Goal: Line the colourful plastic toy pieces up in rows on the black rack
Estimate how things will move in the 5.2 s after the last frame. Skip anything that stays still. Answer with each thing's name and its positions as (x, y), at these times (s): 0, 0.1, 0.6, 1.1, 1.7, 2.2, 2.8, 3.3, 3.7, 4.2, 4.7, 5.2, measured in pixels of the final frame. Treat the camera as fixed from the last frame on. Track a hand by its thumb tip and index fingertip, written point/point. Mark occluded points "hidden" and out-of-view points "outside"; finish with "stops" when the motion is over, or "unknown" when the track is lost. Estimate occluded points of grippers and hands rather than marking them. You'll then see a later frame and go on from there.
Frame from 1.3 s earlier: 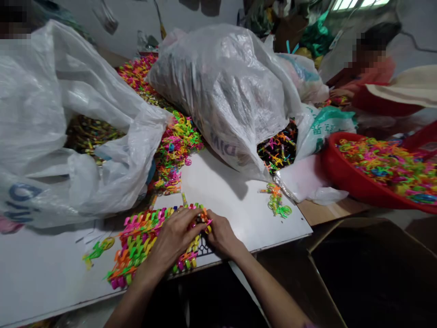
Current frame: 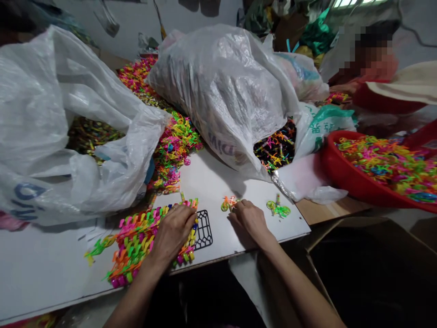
orange and yellow toy bicycle: (229, 204) (222, 204) (203, 224) (203, 233) (194, 229) hidden hidden hidden hidden hidden hidden hidden
green toy bicycle: (279, 209) (279, 209) (279, 209) (279, 209) (279, 209) (211, 201) (211, 203) (200, 191) (199, 205) (194, 204) (195, 214) (195, 214)
small wrapped candy stick: (182, 196) (182, 196) (182, 196) (182, 196) (182, 196) (182, 196) (182, 196) (182, 196) (182, 196) (182, 196) (178, 203) (208, 189)
left hand: (194, 214)/(196, 216) (194, 213)/(196, 214) (201, 231)/(197, 225) (199, 250)/(195, 235) (192, 250)/(199, 240) (192, 213)/(196, 212) (193, 212)/(197, 211) (196, 190)/(196, 185) (194, 212)/(198, 210) (195, 214)/(196, 219) (193, 224)/(197, 224) (163, 178)/(169, 178)
right hand: (232, 213)/(233, 211) (229, 209)/(231, 209) (207, 234)/(204, 231) (205, 243)/(202, 242) (236, 222)/(227, 219) (214, 212)/(216, 210) (205, 212)/(208, 213) (196, 209)/(197, 208) (200, 213)/(198, 213) (195, 218)/(195, 220) (183, 199)/(178, 200) (209, 191)/(209, 193)

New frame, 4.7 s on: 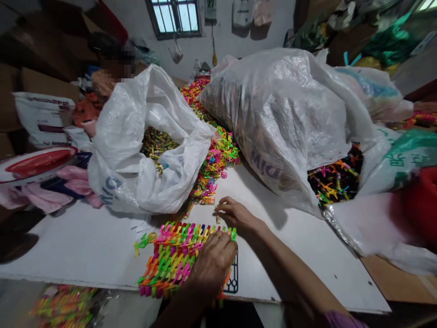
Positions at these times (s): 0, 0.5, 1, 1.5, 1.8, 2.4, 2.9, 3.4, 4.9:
small wrapped candy stick: (218, 219) (250, 212) (255, 224) stops
orange toy bicycle with a lime wheel: hidden hidden (238, 202) (259, 223) (266, 232) (271, 247) (268, 248) (271, 252) (275, 258)
green toy bicycle with pink wheels: hidden (213, 188) (242, 189) (266, 204) (275, 212) (275, 228) (271, 229) (273, 228) (275, 233)
left hand: (236, 251)/(240, 252) (208, 191)/(213, 192) (241, 196)/(236, 193) (267, 211)/(262, 206) (280, 220)/(272, 217) (277, 239)/(272, 227) (277, 237)/(271, 235) (276, 234)/(274, 233) (264, 228)/(264, 220)
right hand: (224, 217)/(218, 216) (251, 215)/(250, 216) (262, 220)/(261, 211) (279, 224)/(266, 215) (289, 229)/(275, 219) (301, 234)/(285, 229) (290, 234)/(278, 231) (292, 236)/(279, 236) (290, 240)/(280, 237)

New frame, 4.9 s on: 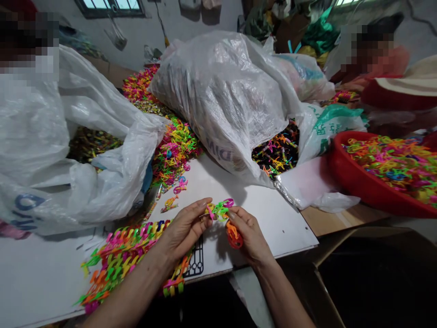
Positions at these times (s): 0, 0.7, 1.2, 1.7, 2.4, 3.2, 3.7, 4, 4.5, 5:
small wrapped candy stick: (213, 207) (213, 207) (219, 196) (195, 210) (208, 228) (252, 200) stops
orange toy bicycle with a lime wheel: (233, 232) (239, 216) (244, 223) (213, 210) (217, 227) (256, 193) stops
green toy bicycle with pink wheels: (219, 210) (189, 180) hidden hidden hidden hidden hidden hidden hidden (190, 177)
small orange-yellow toy piece: (171, 201) (171, 201) (171, 201) (171, 201) (171, 201) (166, 203) (185, 199) (195, 174) (203, 176) (203, 176)
pink toy bicycle with a blue wheel: (180, 185) (180, 185) (180, 185) (180, 185) (180, 185) (180, 185) (180, 185) (180, 185) (181, 176) (205, 203)
small wrapped candy stick: (166, 209) (166, 209) (166, 209) (166, 209) (166, 209) (166, 209) (166, 209) (166, 209) (169, 204) (181, 195)
left hand: (210, 207)/(211, 201) (189, 178)/(189, 170) (216, 201)/(217, 198) (196, 217)/(194, 208) (205, 231)/(207, 230) (152, 202)/(160, 198) unknown
right hand: (229, 212)/(225, 212) (240, 215)/(237, 208) (242, 224)/(244, 226) (215, 210)/(212, 218) (215, 226)/(216, 234) (180, 199)/(177, 198) (189, 198)/(189, 200) (199, 178)/(199, 180) (177, 181)/(176, 180) (209, 199)/(210, 205)

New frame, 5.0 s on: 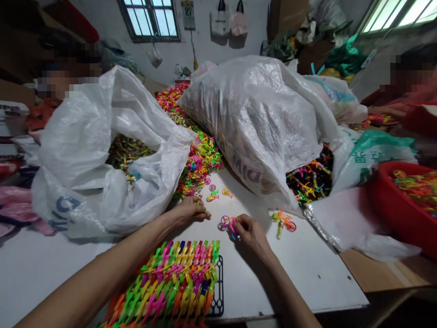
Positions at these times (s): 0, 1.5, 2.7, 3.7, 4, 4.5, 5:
green toy bicycle with pink wheels: (212, 193) (212, 193) (216, 213) (228, 238) (232, 246) (227, 245) (223, 216)
pink toy bicycle with a blue wheel: (228, 226) (228, 239) (253, 216) stops
small wrapped candy stick: (206, 214) (222, 247) hidden hidden hidden hidden hidden
small yellow wrapped candy stick: hidden hidden (213, 210) (227, 224) (231, 228) (227, 232) (210, 213)
left hand: (211, 211)/(203, 208) (227, 248)/(233, 243) (220, 220)/(215, 214) (226, 233)/(226, 231) (227, 239)/(229, 236) (227, 238)/(226, 243) (216, 217)/(213, 214)
right hand: (235, 223)/(234, 230) (238, 234)/(239, 241) (220, 213)/(215, 213) (231, 232)/(235, 239) (238, 241)/(233, 241) (232, 237)/(239, 246) (237, 229)/(235, 224)

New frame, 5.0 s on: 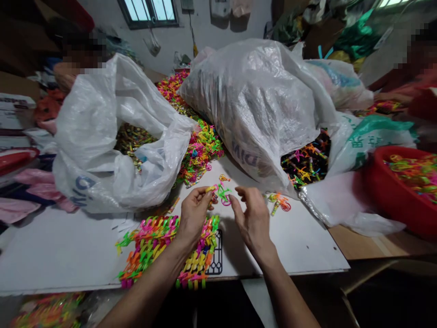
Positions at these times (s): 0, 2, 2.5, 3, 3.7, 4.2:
green toy bicycle with pink wheels: (222, 194) hidden hidden (219, 238) (231, 249) (250, 225)
small yellow wrapped candy stick: (210, 189) hidden hidden hidden (221, 219) (241, 210)

